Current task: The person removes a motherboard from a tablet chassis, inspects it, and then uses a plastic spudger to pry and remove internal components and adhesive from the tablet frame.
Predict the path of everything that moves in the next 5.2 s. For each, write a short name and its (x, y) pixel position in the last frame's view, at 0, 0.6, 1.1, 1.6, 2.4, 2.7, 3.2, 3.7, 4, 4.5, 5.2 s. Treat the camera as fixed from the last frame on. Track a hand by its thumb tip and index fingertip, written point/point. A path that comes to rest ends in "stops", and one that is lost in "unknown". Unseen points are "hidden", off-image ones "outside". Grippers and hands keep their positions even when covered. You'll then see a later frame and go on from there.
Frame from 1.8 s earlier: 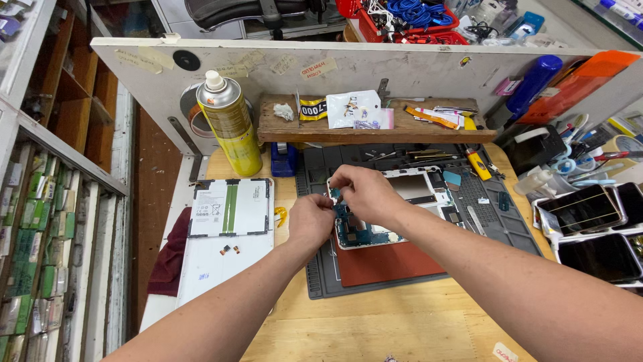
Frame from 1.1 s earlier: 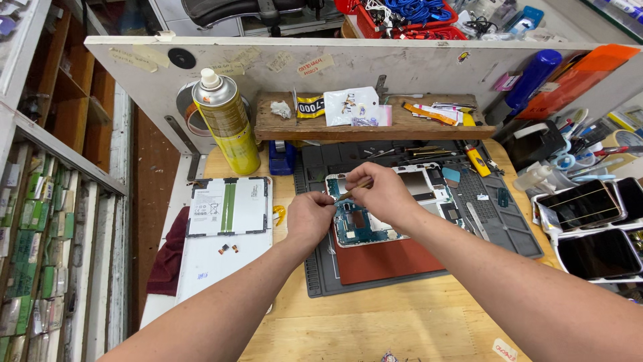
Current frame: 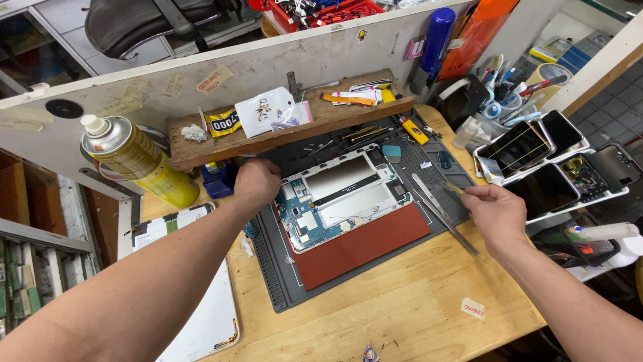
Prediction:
gold-handled pry tool: (455, 189) (424, 219) stops
metal tweezers: (444, 214) (421, 207) (375, 273) (340, 288) (312, 263) (312, 262) (314, 256) (310, 252) (302, 250) (307, 260) (423, 267)
left hand: (274, 175)/(278, 172) (269, 223)/(274, 214) (287, 230)/(284, 224) (301, 252)/(280, 220) (307, 261)/(279, 216) (310, 260)/(278, 213) (309, 258)/(280, 217) (309, 257)/(282, 217) (309, 252)/(276, 212) (296, 222)/(294, 221) (291, 221)/(291, 222)
right hand: (463, 194)/(466, 191) (433, 217)/(435, 209) (363, 240)/(357, 229) (325, 257)/(326, 257) (333, 260)/(330, 255) (331, 259)/(331, 256) (329, 254)/(335, 253) (324, 250)/(331, 248) (313, 246)/(320, 245) (321, 260)/(324, 256) (340, 193)/(339, 197)

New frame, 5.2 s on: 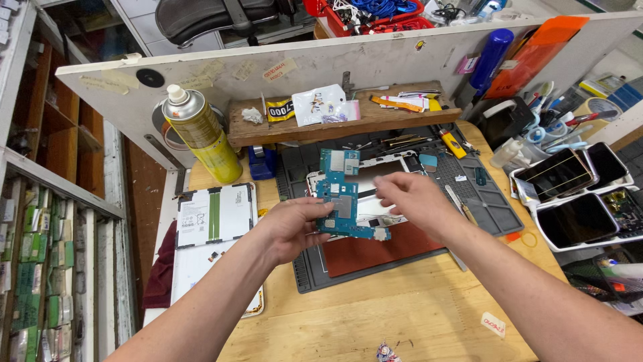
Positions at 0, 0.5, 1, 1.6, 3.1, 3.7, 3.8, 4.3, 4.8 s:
teal motherboard: (342, 201) (353, 196) (354, 188) (366, 190) (374, 186) (375, 181) (377, 179) (374, 180) (376, 175)
left hand: (329, 204)/(328, 206) (343, 185)/(353, 189) (346, 195)/(349, 195) (343, 177)/(355, 192) (350, 193)/(346, 194) (341, 186)/(349, 191) (343, 187)/(350, 186) (335, 186)/(345, 189) (352, 190)/(357, 187)
right hand: (379, 185)/(376, 190) (375, 198)/(368, 184) (372, 208)/(367, 208) (400, 186)/(397, 178) (383, 189)/(379, 188) (392, 181)/(387, 181) (394, 179)/(388, 181) (392, 181)/(386, 182) (394, 176)/(384, 173)

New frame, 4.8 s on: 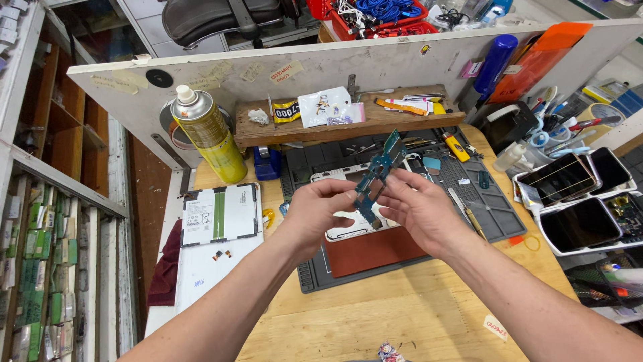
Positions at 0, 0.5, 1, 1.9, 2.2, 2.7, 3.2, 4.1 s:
teal motherboard: (378, 178) (388, 174) (385, 172) (380, 176) (370, 170) (366, 173) (367, 169) (370, 176)
left hand: (354, 193)/(359, 191) (384, 218)/(369, 190) (379, 220)/(364, 190) (387, 229)/(366, 185) (387, 209)/(367, 176) (378, 212)/(358, 180) (361, 216)/(347, 173) (361, 208)/(333, 159)
right hand: (396, 180)/(386, 176) (418, 156)/(386, 159) (412, 161)/(382, 161) (408, 168)/(378, 171) (385, 173)/(371, 165) (385, 179)/(374, 171) (391, 181)/(383, 184) (394, 184)/(389, 187)

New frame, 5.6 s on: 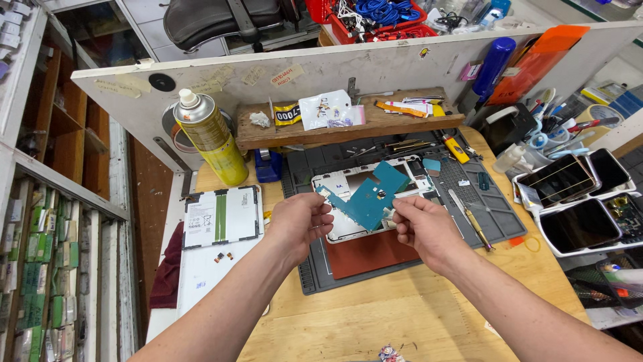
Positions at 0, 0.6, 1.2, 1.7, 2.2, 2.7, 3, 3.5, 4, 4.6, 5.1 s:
teal motherboard: (370, 197) (371, 197) (383, 203) (368, 211) (369, 232) (379, 229) (372, 233) (360, 228) (354, 228) (303, 205) (221, 208)
left hand: (320, 199)/(323, 200) (320, 201)/(324, 201) (334, 206)/(341, 213) (322, 232)/(322, 222) (333, 248)/(333, 251) (344, 243)/(342, 251) (346, 236)/(346, 239) (329, 231)/(333, 236) (326, 228)/(330, 229) (289, 240)/(282, 185) (203, 233)/(197, 188)
right hand: (397, 202)/(396, 208) (398, 202)/(397, 211) (410, 203)/(408, 199) (421, 196)/(400, 207) (400, 231)/(393, 231) (411, 227)/(400, 227) (407, 228)/(400, 229) (397, 222)/(397, 230) (392, 219)/(391, 225) (328, 207)/(328, 214) (372, 201)/(369, 208)

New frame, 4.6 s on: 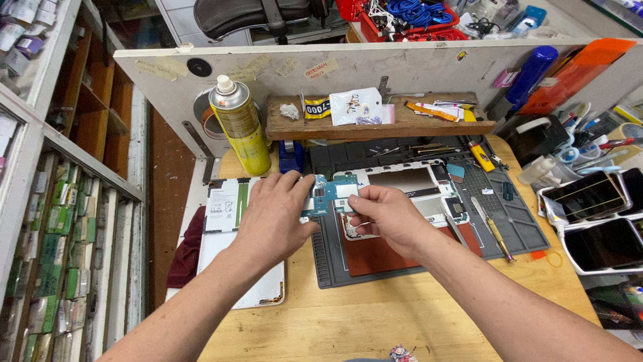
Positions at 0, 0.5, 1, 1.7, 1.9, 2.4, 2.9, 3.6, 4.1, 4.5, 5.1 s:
teal motherboard: (327, 196) (244, 193) (252, 192) (234, 196) stops
left hand: (313, 228)/(310, 174) (226, 214)/(224, 170) (237, 212)/(236, 179) (300, 190)/(295, 189) (344, 201)/(345, 195) (345, 200)/(350, 197) (346, 201)/(338, 204) (327, 204)/(331, 200) (333, 198)/(334, 189) (333, 202)/(339, 191) (341, 197)/(340, 193)
right hand: (352, 200)/(351, 207) (394, 198)/(390, 206) (435, 223)/(432, 229) (420, 217)/(416, 224) stops

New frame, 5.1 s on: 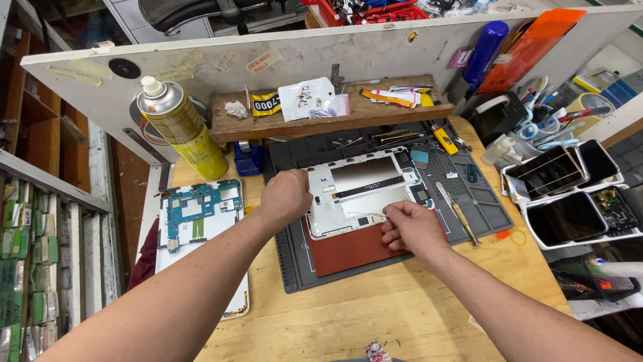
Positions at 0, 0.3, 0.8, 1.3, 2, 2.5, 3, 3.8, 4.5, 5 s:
metal tweezers: hidden hidden (438, 235) (438, 235) (438, 235) (417, 213) (407, 223) (406, 211) (382, 170) (435, 200)
left hand: (304, 195)/(303, 192) (338, 201)/(334, 188) (335, 190)/(338, 190) (305, 195)/(293, 191) (312, 198)/(305, 199) (323, 232)/(313, 199) (318, 232)/(308, 200) stops
right hand: (388, 209)/(384, 216) (388, 209)/(383, 214) (418, 200)/(415, 202) (427, 175)/(425, 172) (430, 186)/(423, 182) (421, 226)/(423, 217) (413, 236)/(414, 228) (408, 220)/(411, 211) (386, 180)/(390, 175) (455, 190)/(461, 186)

